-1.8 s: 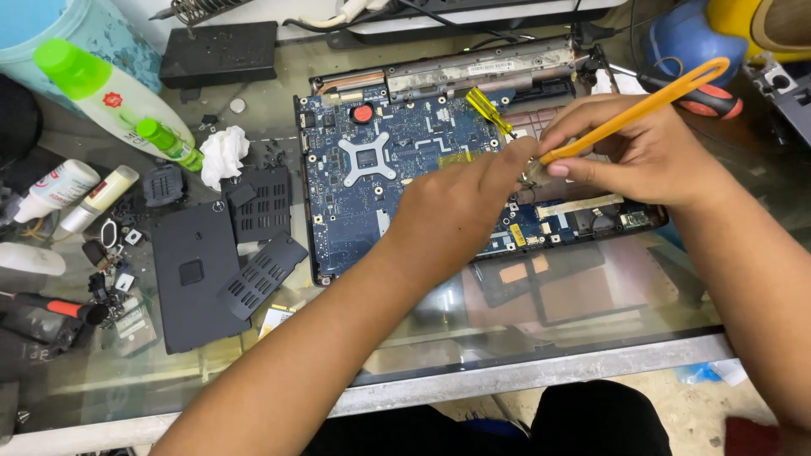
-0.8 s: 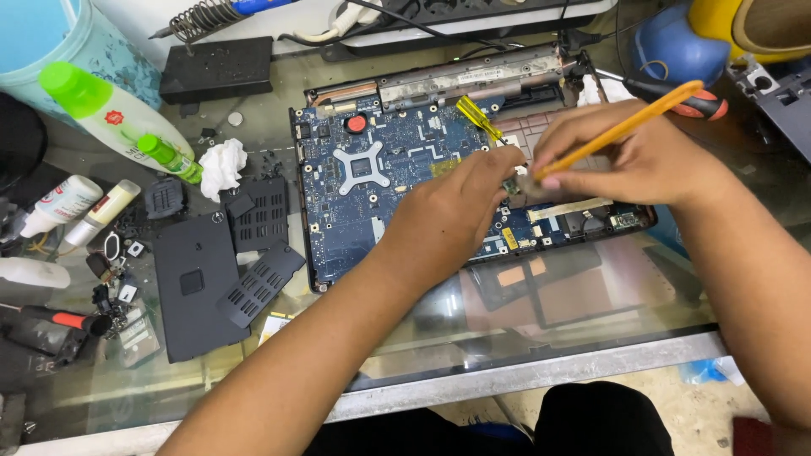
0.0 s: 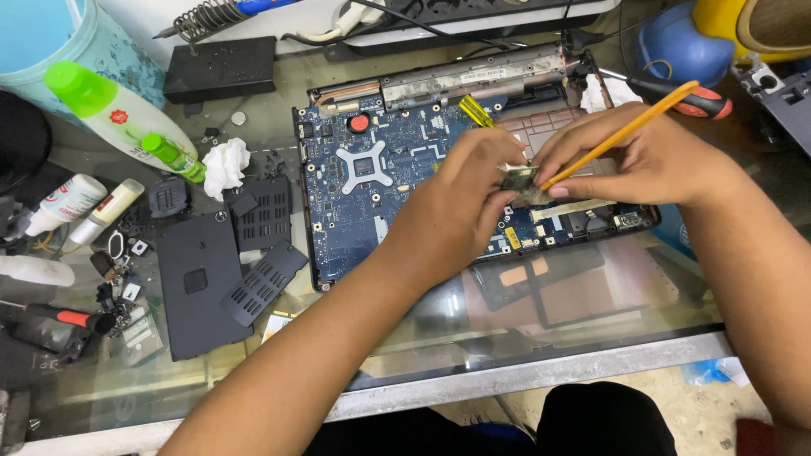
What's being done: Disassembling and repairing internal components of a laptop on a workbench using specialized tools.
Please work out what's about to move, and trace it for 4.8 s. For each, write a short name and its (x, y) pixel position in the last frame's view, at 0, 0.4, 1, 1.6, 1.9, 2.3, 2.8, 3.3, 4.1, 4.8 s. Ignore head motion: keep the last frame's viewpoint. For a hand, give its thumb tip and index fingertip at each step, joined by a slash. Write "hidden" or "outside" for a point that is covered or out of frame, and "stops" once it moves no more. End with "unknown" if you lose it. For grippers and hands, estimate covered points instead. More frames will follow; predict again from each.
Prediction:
orange-handled brush: (611, 141) (631, 124) (614, 128) (623, 120) (621, 123) (600, 137) (592, 146) (603, 144) (611, 169) (600, 171)
left hand: (504, 196)/(519, 159) (519, 200)/(512, 154) (517, 204)/(508, 158) (515, 205)/(507, 151) (513, 205)/(504, 148) (511, 204)/(505, 144) stops
right hand: (553, 197)/(540, 182) (559, 178)/(548, 160) (544, 183)/(537, 165) (548, 178)/(541, 159) (542, 177)/(540, 158) (534, 180)/(528, 164) (539, 165)/(527, 155) (534, 175)/(532, 165) (529, 186)/(531, 181) (525, 194)/(531, 187)

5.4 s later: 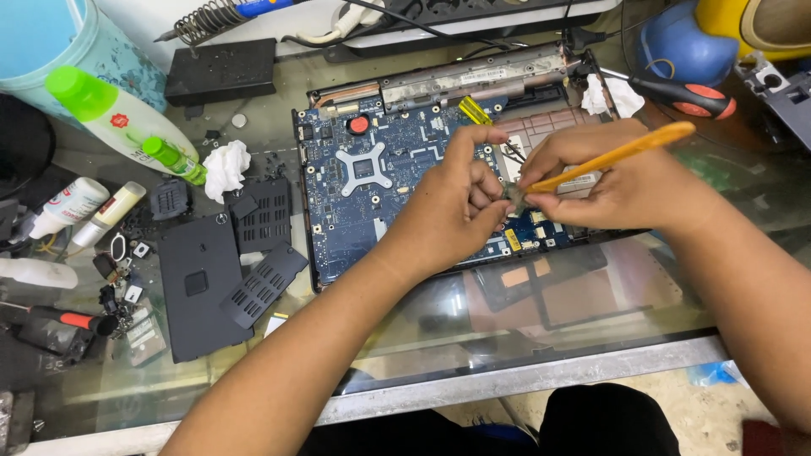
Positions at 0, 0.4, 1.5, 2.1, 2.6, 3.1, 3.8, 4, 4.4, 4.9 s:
orange-handled brush: (598, 163) (611, 154) (601, 164) (605, 162) (613, 173) (579, 211) (553, 208) (564, 197) (553, 204) (555, 196)
right hand: (528, 194)/(528, 187) (533, 185)/(534, 173) (534, 180)/(533, 176) (539, 173)/(531, 165) (532, 190)/(535, 182) (526, 237)/(517, 231) (528, 249)/(520, 247) (534, 245)/(522, 235) (532, 253)/(530, 250) (539, 230)/(530, 228)

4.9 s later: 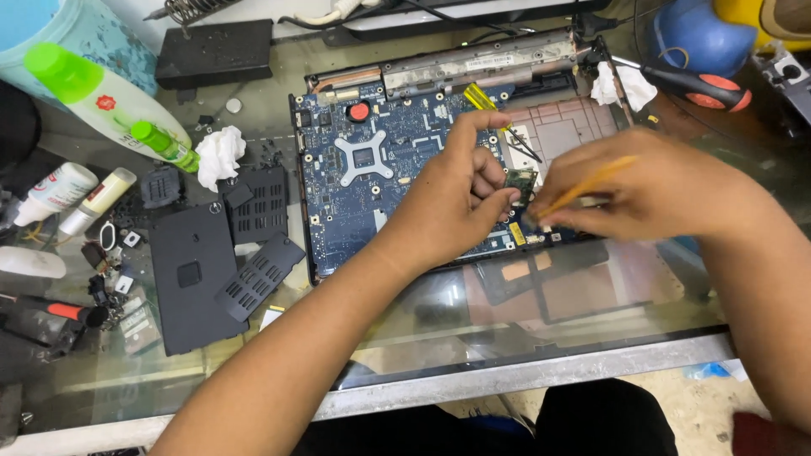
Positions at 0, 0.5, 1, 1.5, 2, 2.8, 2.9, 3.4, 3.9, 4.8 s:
orange-handled brush: (577, 190) (566, 190) (563, 182) (673, 64) (583, 119) stops
small green circuit board: (521, 181) (519, 185) (509, 180) (506, 182) (502, 179) (505, 180) (506, 178) hidden hidden (502, 183)
crumpled white tissue: (622, 85) (622, 85) (622, 85) (622, 85) (622, 85) (621, 81) (654, 75) (553, 185) (539, 223) (522, 214)
left hand: (514, 199)/(509, 126) (515, 202)/(530, 174) (512, 191)/(507, 167) (519, 195)/(503, 172) (516, 191)/(501, 169) (517, 192)/(495, 164) (519, 191)/(496, 171) (507, 192)/(516, 183) (512, 190)/(513, 185) (506, 200)/(509, 152)
right hand: (546, 224)/(536, 222) (541, 236)/(530, 227) (540, 235)/(528, 225) (626, 145)/(625, 116) (595, 115)/(628, 95) (650, 87)/(645, 77) (686, 95)/(683, 80) (560, 234)/(533, 192) (543, 240)/(525, 219) (540, 229)/(529, 223)

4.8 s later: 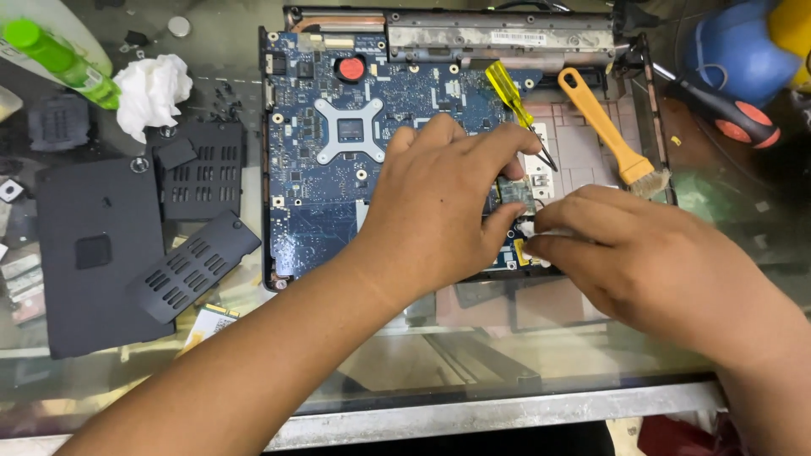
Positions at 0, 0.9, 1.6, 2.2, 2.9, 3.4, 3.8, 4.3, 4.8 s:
left hand: (515, 212)/(532, 158) (496, 190)/(518, 177) (502, 189)/(534, 177) (511, 192)/(525, 201) (504, 205)/(503, 211) (489, 211)/(497, 209) stops
right hand: (551, 255)/(537, 245) (558, 254)/(538, 239) (556, 246)/(538, 244) (559, 240)/(547, 249) (561, 243)/(547, 246) (546, 256)/(558, 246) (551, 251)/(553, 251) (584, 249)/(549, 249) (555, 242)/(552, 238)

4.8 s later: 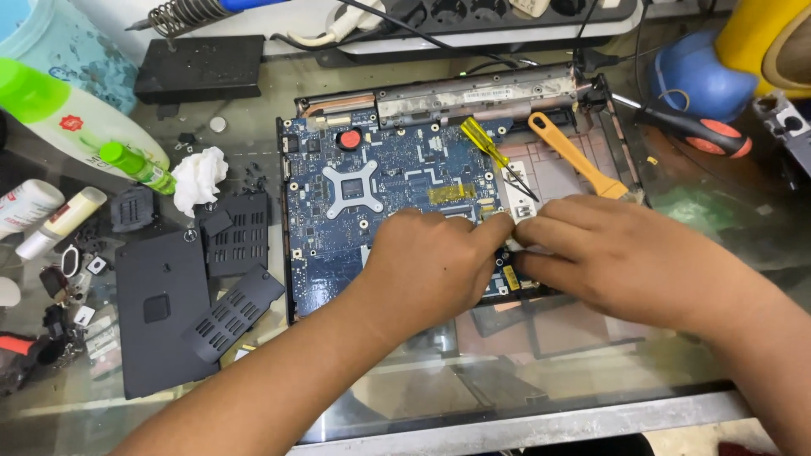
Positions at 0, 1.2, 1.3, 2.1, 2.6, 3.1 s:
right hand: (538, 268)/(535, 264) (532, 282)/(533, 273) (540, 272)/(527, 263) (538, 261)/(535, 260) (523, 286)/(527, 277) (520, 290)/(529, 279)

